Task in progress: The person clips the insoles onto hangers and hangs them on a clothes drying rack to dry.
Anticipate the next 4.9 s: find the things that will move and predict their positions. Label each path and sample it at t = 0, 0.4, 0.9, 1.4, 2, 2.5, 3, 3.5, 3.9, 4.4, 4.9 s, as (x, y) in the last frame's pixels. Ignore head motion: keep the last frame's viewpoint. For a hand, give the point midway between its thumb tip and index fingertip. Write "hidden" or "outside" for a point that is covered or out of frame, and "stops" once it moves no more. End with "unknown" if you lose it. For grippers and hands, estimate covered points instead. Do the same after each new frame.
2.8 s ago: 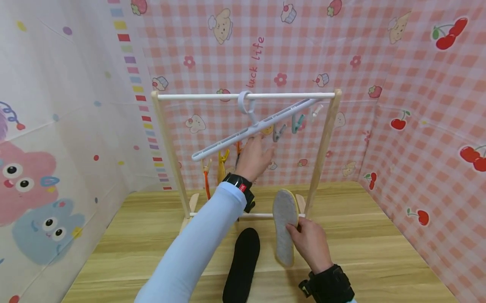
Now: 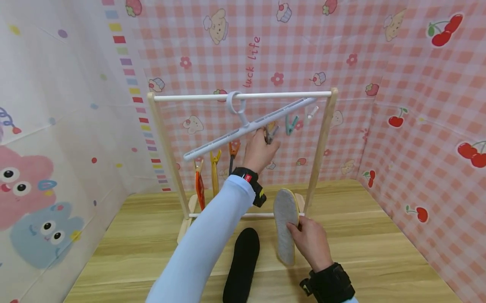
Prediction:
gray insole with yellow edge: (286, 225) (286, 225) (285, 223) (283, 222) (282, 212) (284, 198) (284, 188) (281, 179) (278, 176) (277, 175) (275, 172)
right hand: (286, 222) (286, 222) (285, 220) (283, 217) (283, 209) (284, 197) (284, 186) (282, 180) (279, 179) (276, 180) (274, 182)

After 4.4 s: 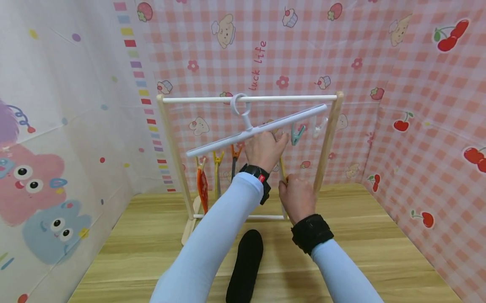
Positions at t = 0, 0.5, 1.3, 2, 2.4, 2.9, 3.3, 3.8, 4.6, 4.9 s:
gray insole with yellow edge: (283, 176) (280, 173) (267, 173) (256, 169) stops
left hand: (278, 143) (278, 143) (273, 145) (267, 156) (263, 158) (256, 157) (254, 170) (251, 180) (239, 210) (237, 219)
right hand: (280, 181) (278, 183) (281, 187) (283, 195) (283, 202) (287, 214) (287, 223) (285, 231) (282, 243) (282, 245)

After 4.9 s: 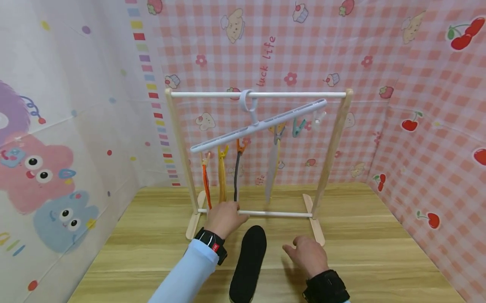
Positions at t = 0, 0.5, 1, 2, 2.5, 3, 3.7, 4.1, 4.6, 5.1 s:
left hand: (242, 215) (237, 224) (229, 232) (202, 245) (197, 250) (197, 251) (198, 250) (197, 249) stops
right hand: (286, 242) (287, 244) (287, 248) (288, 252) stops

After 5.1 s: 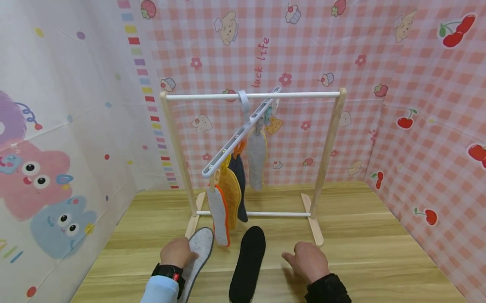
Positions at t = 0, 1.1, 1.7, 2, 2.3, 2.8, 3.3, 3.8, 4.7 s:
gray insole with dark edge: (194, 261) (190, 251) (189, 239) (190, 237) (194, 238) (202, 239) (210, 236) (218, 233) (238, 229)
left hand: (193, 249) (186, 228) (184, 221) (186, 221) (189, 223) (199, 225) (206, 226) (214, 224) (233, 221)
right hand: (286, 252) (285, 251) (285, 250) (284, 250) (284, 250) (285, 250) (284, 248) (283, 248) (282, 244)

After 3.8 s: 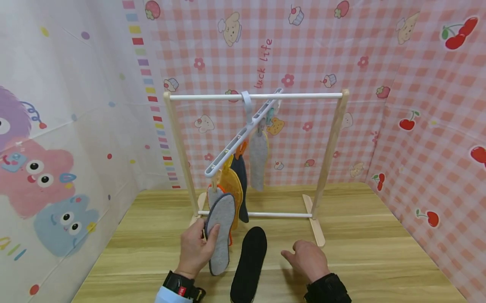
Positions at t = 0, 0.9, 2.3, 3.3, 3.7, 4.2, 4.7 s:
gray insole with dark edge: (220, 233) (241, 229) (266, 233) (270, 233) stops
left hand: (216, 224) (235, 221) (264, 221) (266, 221) (264, 219) (263, 218) (265, 214)
right hand: (284, 248) (284, 244) (273, 231) (272, 228) stops

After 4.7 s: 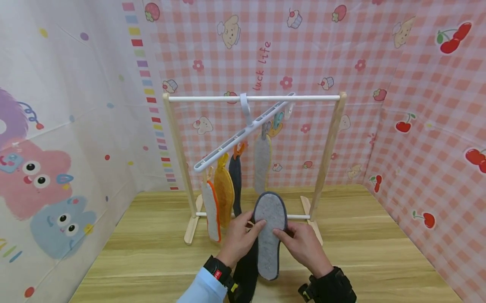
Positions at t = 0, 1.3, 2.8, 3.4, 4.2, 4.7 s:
gray insole with dark edge: (270, 234) (282, 227) (283, 229) (284, 229) (289, 227) (290, 228)
left hand: (263, 215) (255, 200) (243, 190) (245, 189) (268, 176) (265, 163)
right hand: (271, 228) (285, 224) (287, 226) (287, 226) (291, 224) (292, 224)

